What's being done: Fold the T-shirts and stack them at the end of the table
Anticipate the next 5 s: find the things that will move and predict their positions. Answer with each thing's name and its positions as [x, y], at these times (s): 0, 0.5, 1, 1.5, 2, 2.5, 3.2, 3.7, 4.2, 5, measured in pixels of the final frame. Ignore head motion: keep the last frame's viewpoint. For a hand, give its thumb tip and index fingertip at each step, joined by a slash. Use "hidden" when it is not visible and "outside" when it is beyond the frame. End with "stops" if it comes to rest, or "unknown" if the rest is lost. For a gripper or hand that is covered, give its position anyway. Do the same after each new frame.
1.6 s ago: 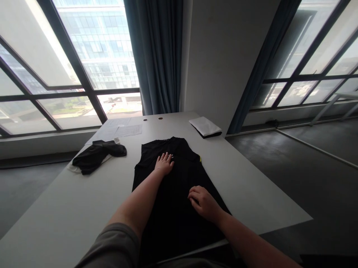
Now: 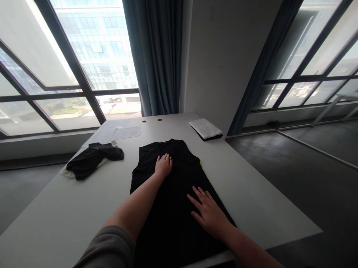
black sleeveless printed T-shirt: [174, 192] [174, 192] [174, 192] [174, 192] [174, 192] [174, 192] [170, 186] stops
left hand: [172, 160]/[169, 154] [170, 184]/[168, 172] [161, 204]/[161, 203] [169, 184]/[167, 179] [156, 180]/[156, 175] [141, 152]/[137, 153] [139, 144]/[137, 145] [151, 150]/[145, 146] [155, 152]/[150, 147] [168, 168]/[167, 159]

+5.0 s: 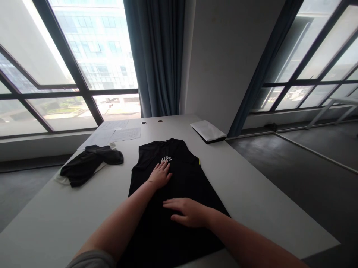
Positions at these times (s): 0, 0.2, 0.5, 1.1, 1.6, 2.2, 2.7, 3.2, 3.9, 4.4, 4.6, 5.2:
left hand: [171, 174]/[170, 164] [177, 187]/[175, 174] [174, 169]/[167, 160] [178, 170]/[170, 161] [170, 200]/[167, 185] [154, 220]/[150, 201] [154, 221]/[150, 201] unknown
right hand: [172, 216]/[163, 203] [195, 195]/[188, 185] [196, 195]/[190, 185] [196, 196]/[190, 185] [196, 196]/[190, 185] [158, 181]/[159, 170] [184, 186]/[182, 174] [188, 190]/[185, 177] [191, 191]/[189, 180] [193, 192]/[190, 181] [195, 190]/[192, 184] [198, 189]/[197, 188]

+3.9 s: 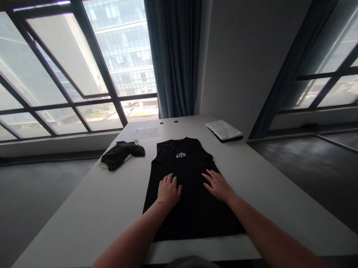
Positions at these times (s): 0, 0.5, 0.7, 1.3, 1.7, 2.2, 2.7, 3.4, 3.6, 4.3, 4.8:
left hand: [180, 185]/[178, 180] [196, 159]/[197, 160] [196, 161]/[199, 161] [189, 159]/[192, 159] [175, 160]/[175, 157] [165, 175]/[165, 173] [165, 192]/[167, 189] [166, 195]/[168, 187] stops
right hand: [204, 183]/[202, 174] [205, 184]/[203, 175] [208, 183]/[205, 177] [210, 181]/[209, 181] [210, 181]/[208, 181] [210, 181]/[209, 181] [176, 172]/[176, 162] [199, 183]/[197, 173] [195, 180]/[196, 170] [175, 168]/[177, 160] [189, 170]/[192, 162]

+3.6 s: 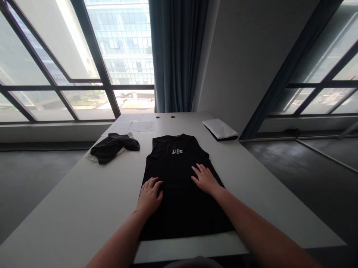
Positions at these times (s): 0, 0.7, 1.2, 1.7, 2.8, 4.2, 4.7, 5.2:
black sleeveless printed T-shirt: [180, 180] [180, 180] [180, 180] [180, 180] [182, 179] [189, 178] [188, 176] [186, 180]
left hand: [161, 191]/[163, 183] [159, 191]/[162, 182] [160, 191]/[162, 182] [149, 203]/[154, 189] [135, 213]/[137, 208] [177, 208]/[174, 209] [178, 204]/[180, 183] [185, 198]/[185, 183]
right hand: [191, 176]/[191, 166] [170, 164]/[173, 156] [185, 166]/[187, 159] [190, 169]/[192, 161] [152, 144]/[152, 140] [169, 141]/[170, 139] [168, 141]/[171, 137] [194, 135]/[194, 135]

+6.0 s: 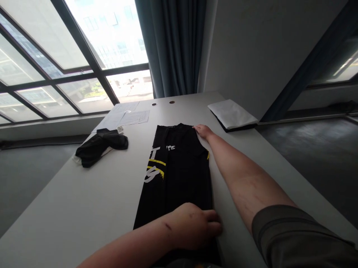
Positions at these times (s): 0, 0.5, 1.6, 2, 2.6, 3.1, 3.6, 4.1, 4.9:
black sleeveless printed T-shirt: [178, 182] [173, 182] [169, 183] [172, 181] [172, 178] [171, 178] [172, 177] stops
left hand: [211, 242]/[215, 235] [172, 232]/[181, 233] [150, 253]/[161, 255] [166, 217]/[164, 215] [166, 214]/[167, 210] [168, 218]/[171, 214] [168, 215]/[170, 197] [171, 212]/[171, 190] [154, 144]/[157, 138]
right hand: [195, 127]/[192, 128] [187, 128]/[191, 127] [175, 129]/[177, 126] [175, 135]/[180, 129] [174, 132]/[178, 127] [173, 131]/[174, 131] [169, 135]/[173, 129] [180, 126]/[182, 122] [182, 126]/[182, 125]

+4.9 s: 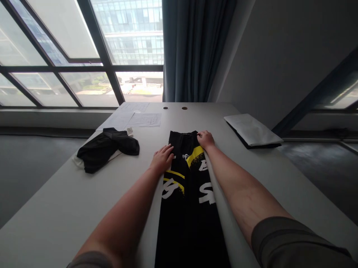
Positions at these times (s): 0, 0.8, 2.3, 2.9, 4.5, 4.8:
black sleeveless printed T-shirt: [187, 194] [187, 194] [187, 194] [187, 194] [190, 211] [195, 215]
left hand: [172, 155]/[174, 147] [173, 141]/[171, 136] [172, 141]/[170, 136] [163, 166]/[162, 156] outside outside
right hand: [199, 136]/[198, 134] [191, 138]/[191, 134] [189, 139]/[192, 133] [204, 171]/[202, 158] outside outside

